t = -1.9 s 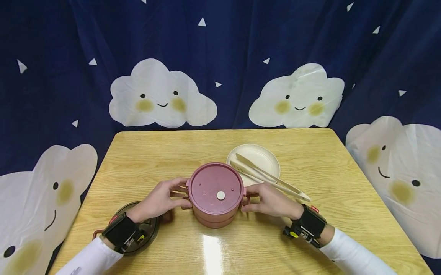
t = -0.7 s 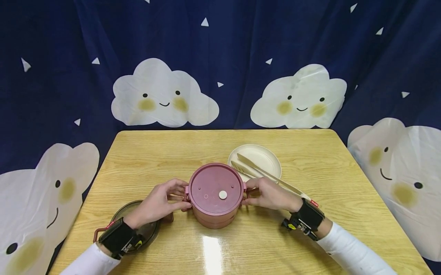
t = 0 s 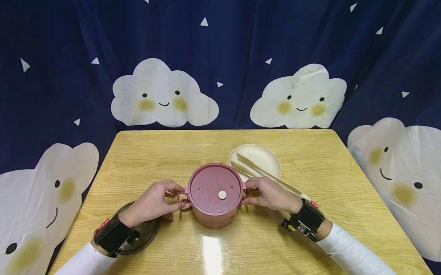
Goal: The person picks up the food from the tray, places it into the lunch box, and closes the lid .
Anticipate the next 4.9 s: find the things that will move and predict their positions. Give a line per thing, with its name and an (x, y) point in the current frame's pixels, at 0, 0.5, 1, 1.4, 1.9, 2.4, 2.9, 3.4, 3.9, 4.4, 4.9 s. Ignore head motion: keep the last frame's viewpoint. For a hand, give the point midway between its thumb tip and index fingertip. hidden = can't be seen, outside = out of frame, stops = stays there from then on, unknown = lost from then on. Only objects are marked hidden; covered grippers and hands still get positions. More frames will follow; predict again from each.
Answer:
left hand: (187, 199) (191, 204) (191, 204) (192, 203) (194, 201) (191, 188) (194, 192) stops
right hand: (241, 199) (241, 200) (240, 200) (239, 201) (240, 200) (242, 188) (239, 191) stops

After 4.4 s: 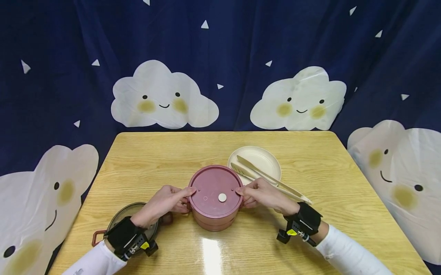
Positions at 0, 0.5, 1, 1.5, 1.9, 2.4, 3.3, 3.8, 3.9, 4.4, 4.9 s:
transparent round lid with handle and side clips: (134, 229) (134, 229) (134, 229) (134, 229) (134, 229) (134, 229) (134, 229) (134, 229) (134, 230) (134, 230) (134, 219)
left hand: (196, 196) (196, 196) (185, 188) (185, 190) (187, 189) (190, 189) (174, 194) (146, 217) (144, 221) (140, 229) (141, 219)
right hand: (241, 196) (239, 195) (243, 191) (244, 193) (243, 192) (244, 192) (244, 186) stops

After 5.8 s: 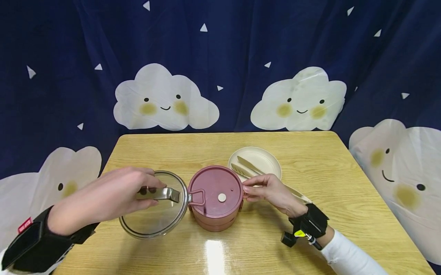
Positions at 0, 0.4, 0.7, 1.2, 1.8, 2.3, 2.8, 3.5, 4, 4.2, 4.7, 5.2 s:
transparent round lid with handle and side clips: (154, 204) (187, 199) (203, 196) (214, 193) stops
left hand: (164, 200) (193, 197) (209, 195) (222, 192) (226, 188) (203, 183) (187, 194) (189, 193) (191, 193) (190, 193) (191, 193) (190, 185)
right hand: (244, 187) (244, 188) (244, 188) (246, 187) (256, 180) (253, 179) (245, 186) (243, 191) (243, 191) (243, 190) (244, 190) (245, 185)

